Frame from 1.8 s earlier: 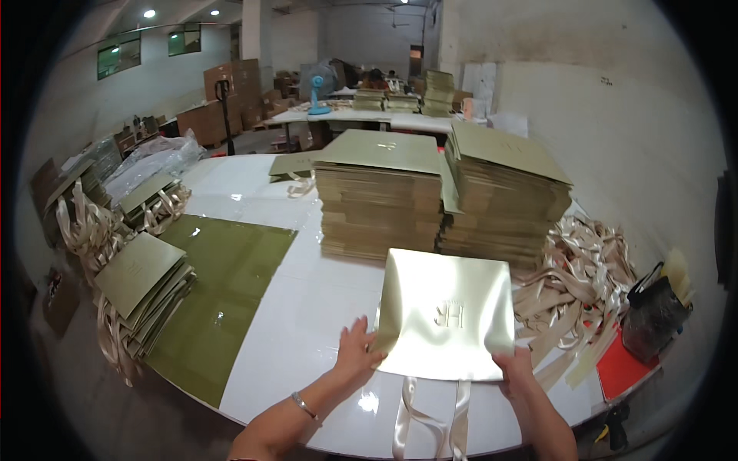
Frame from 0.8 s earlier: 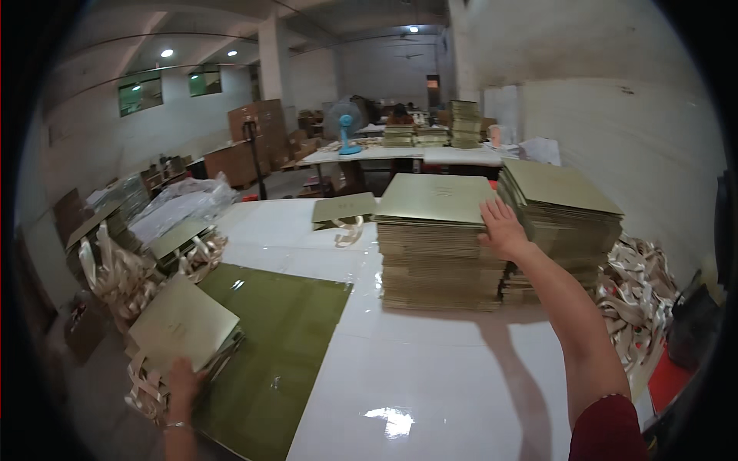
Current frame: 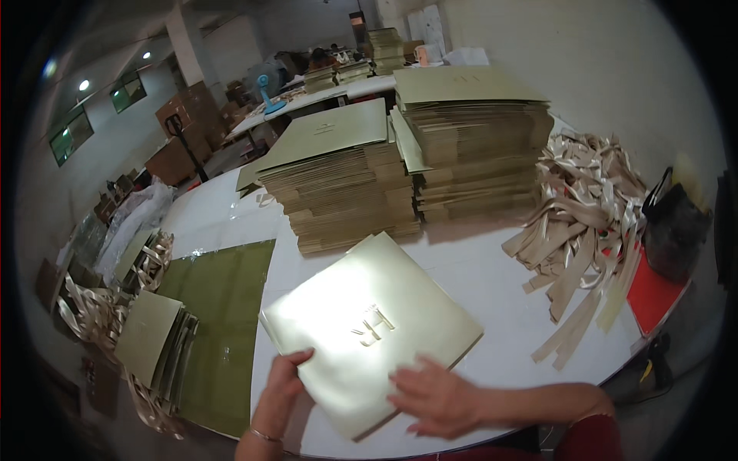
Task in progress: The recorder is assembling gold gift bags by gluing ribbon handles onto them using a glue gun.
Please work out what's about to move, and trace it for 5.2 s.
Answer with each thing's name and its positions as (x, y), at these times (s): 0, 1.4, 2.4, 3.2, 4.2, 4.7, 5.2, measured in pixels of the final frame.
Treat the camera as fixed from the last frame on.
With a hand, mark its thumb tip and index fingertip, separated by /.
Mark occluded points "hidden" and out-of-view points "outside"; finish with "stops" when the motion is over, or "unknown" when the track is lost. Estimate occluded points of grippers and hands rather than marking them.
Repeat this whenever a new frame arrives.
gold gift bag with logo: (369, 328) (422, 315) (442, 292) (460, 297) (452, 313) (452, 313) (451, 305)
flat gold gift bag: (375, 337) (433, 392) stops
champagne satin ribbon: hidden hidden hidden hidden (499, 379) (421, 453) (450, 434)
left hand: (311, 350)/(317, 339) (427, 339)/(422, 333) (377, 376)/(377, 372) (347, 362)/(345, 375) (371, 410)/(369, 408) (386, 399)/(389, 402) (475, 344)/(462, 333)
right hand: (410, 428)/(392, 395) (445, 357)/(452, 352) (505, 326)/(500, 313) (569, 300)/(565, 292) (619, 310)/(610, 309) (495, 372)/(487, 383) (496, 354)/(492, 362)

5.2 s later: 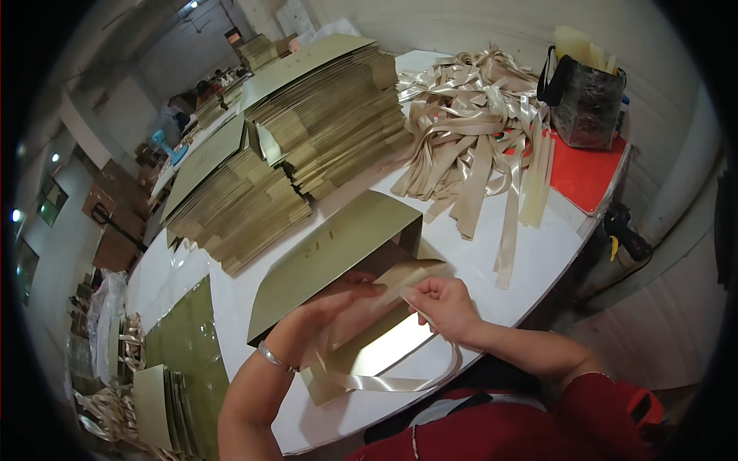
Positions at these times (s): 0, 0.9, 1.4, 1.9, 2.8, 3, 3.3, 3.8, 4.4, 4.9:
gold gift bag with logo: (337, 263) (341, 261) (328, 263) (313, 273) (333, 262) (330, 263) (333, 265) (344, 267) (318, 267) (321, 266)
champagne satin ribbon: (398, 384) (396, 401) (397, 372) (378, 390) (396, 425) (398, 429) (401, 423) (402, 422) (413, 412) (413, 412)
left hand: (384, 290)/(376, 284) (395, 289)/(393, 291) (386, 303)/(365, 278) (365, 366)/(372, 372) (323, 330)/(332, 338) (324, 330)/(337, 339) (328, 339)/(343, 342) (326, 363)/(321, 360) (320, 349)/(315, 347) (321, 345)/(316, 346)
right hand: (406, 291)/(409, 301) (396, 300)/(394, 313) (404, 307)/(410, 300) (364, 343)/(360, 337) (315, 315)/(323, 297) (314, 323)/(321, 302) (328, 335)/(329, 316) (420, 333)/(393, 302) (379, 359)/(375, 356) (367, 372)/(365, 371)

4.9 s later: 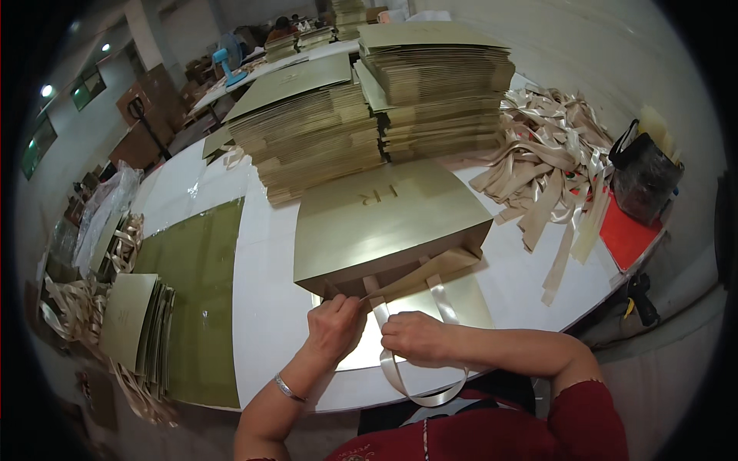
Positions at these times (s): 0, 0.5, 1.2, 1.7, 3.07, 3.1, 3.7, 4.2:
gold gift bag with logo: (390, 227) (394, 230) (388, 230) (382, 230) (409, 228) stops
champagne satin ribbon: (429, 400) (437, 404) (435, 403) (436, 404) (446, 400) (447, 400) (441, 398) (441, 398)
black and yellow glue gun: (640, 298) (640, 298) (640, 298) (640, 298) (515, 323) (517, 323) (489, 331) (468, 316)
left hand: (359, 307)/(356, 307) (364, 333)/(375, 323) (413, 311)/(424, 291) (421, 296)/(415, 286) (441, 283)/(439, 275) (442, 285)/(439, 276) (381, 334)/(384, 329) (386, 337)/(387, 331)
right hand: (397, 348)/(395, 346) (475, 285)/(472, 275) (443, 337)/(451, 334) (525, 301)/(525, 283) (502, 371)/(499, 354) (503, 372)/(501, 354) (484, 379)/(479, 352) (470, 373)/(462, 343)

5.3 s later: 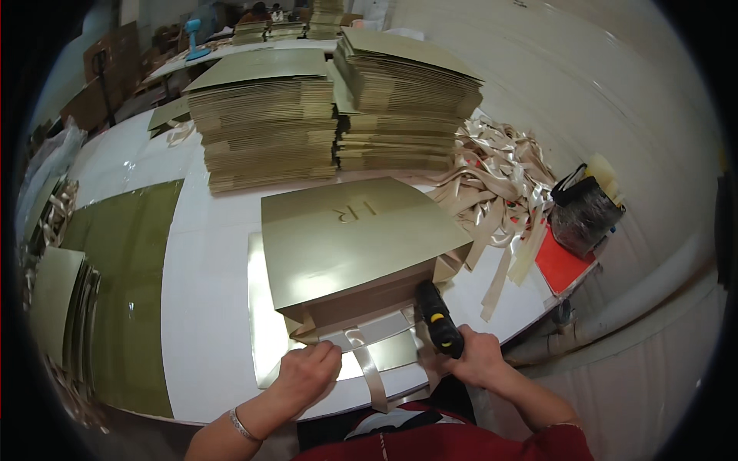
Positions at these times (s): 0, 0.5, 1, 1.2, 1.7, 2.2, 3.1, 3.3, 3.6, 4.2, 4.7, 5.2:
gold gift bag with logo: (360, 245) (354, 248) (343, 242) (325, 242) (325, 248) (332, 234) (337, 232) (326, 237) (337, 243) (356, 181) (325, 284) (320, 251)
champagne satin ribbon: (404, 401) (404, 401) (404, 401) (404, 401) (404, 401) (404, 401) (404, 401) (404, 401) (404, 401) (468, 291) (368, 414) (348, 400)
black and yellow glue gun: (439, 323) (556, 320) (572, 313) stops
left hand: (334, 362)/(336, 356) (324, 353)/(323, 351) (306, 312)/(303, 314) (328, 306)/(318, 305) (338, 330)/(320, 317) (322, 320)/(301, 278) (333, 326)/(296, 327) (313, 327)/(285, 334) (340, 326)/(326, 297) (413, 417)/(426, 405) (267, 354)/(271, 332) (286, 360)/(291, 350)
right hand: (441, 359)/(459, 338) (534, 338)/(540, 327) (564, 317)/(568, 320) (422, 334)/(417, 315) (386, 312)/(388, 299) (393, 286)/(408, 295) (337, 273)/(339, 262) (356, 273)/(350, 268) (310, 280)/(303, 281) (342, 268)/(340, 245) (412, 344)/(405, 329) (402, 324)/(401, 318)

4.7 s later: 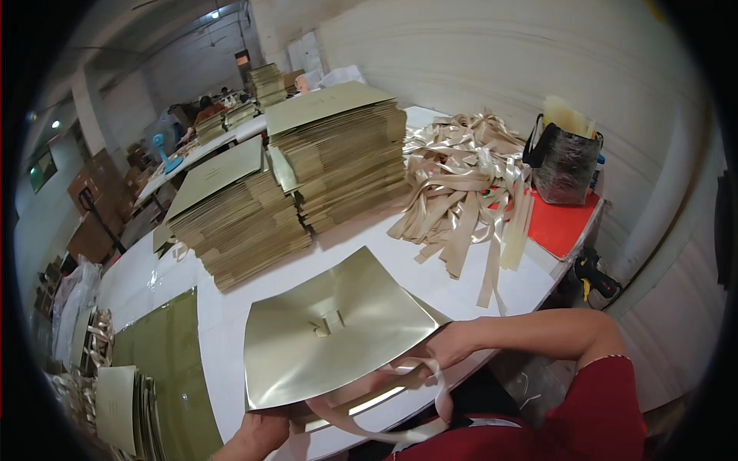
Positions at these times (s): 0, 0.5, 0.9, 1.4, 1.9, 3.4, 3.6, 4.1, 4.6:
gold gift bag with logo: (334, 334) (319, 308) (334, 321) (334, 321) (334, 321) (325, 300) (327, 303) (311, 304) (299, 309)
champagne satin ribbon: (398, 436) (376, 428) (291, 288) (358, 264) stops
champagne satin ribbon: hidden hidden hidden (433, 360) (406, 373) (397, 410) (396, 416) (391, 415) (401, 432)
left hand: (294, 404)/(290, 386) (312, 406)/(314, 396) (292, 311)/(284, 305) (446, 380)/(440, 357) (305, 438)/(311, 440) (375, 306)/(377, 316) (384, 317)/(383, 328) (377, 330)/(363, 328) (367, 395)/(363, 373)
right hand: (422, 364)/(414, 351) (401, 350)/(398, 344) (475, 272)/(477, 268) (451, 359)/(442, 341) (508, 273)/(502, 271) (389, 318)/(391, 328) (391, 323)/(392, 332) (392, 360)/(396, 351) (381, 381)/(376, 379)

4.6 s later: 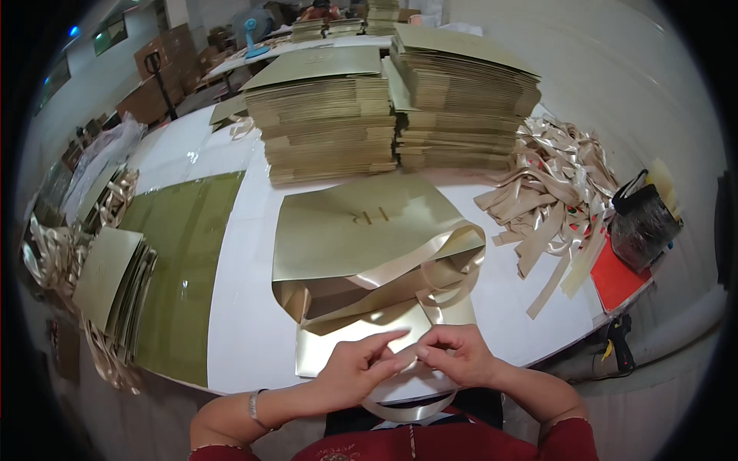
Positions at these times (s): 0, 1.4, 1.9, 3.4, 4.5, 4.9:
gold gift bag with logo: (369, 240) (386, 242) (392, 242) (382, 258) (398, 236) (398, 232)
champagne satin ribbon: (467, 230) (467, 230) (467, 230) (438, 248) (484, 217) (484, 217)
champagne satin ribbon: (409, 413) (389, 413) (387, 416) (412, 410) stops
left hand: (401, 364)/(404, 336) (348, 300)/(358, 312) (343, 311)/(355, 324) (351, 352)/(370, 332) (354, 335)/(378, 322) (360, 332)/(374, 315)
right hand: (422, 354)/(415, 349) (349, 293)/(353, 279) (354, 310)/(357, 313) (437, 257)/(442, 250) (480, 292)/(461, 276) (474, 277)/(464, 265)

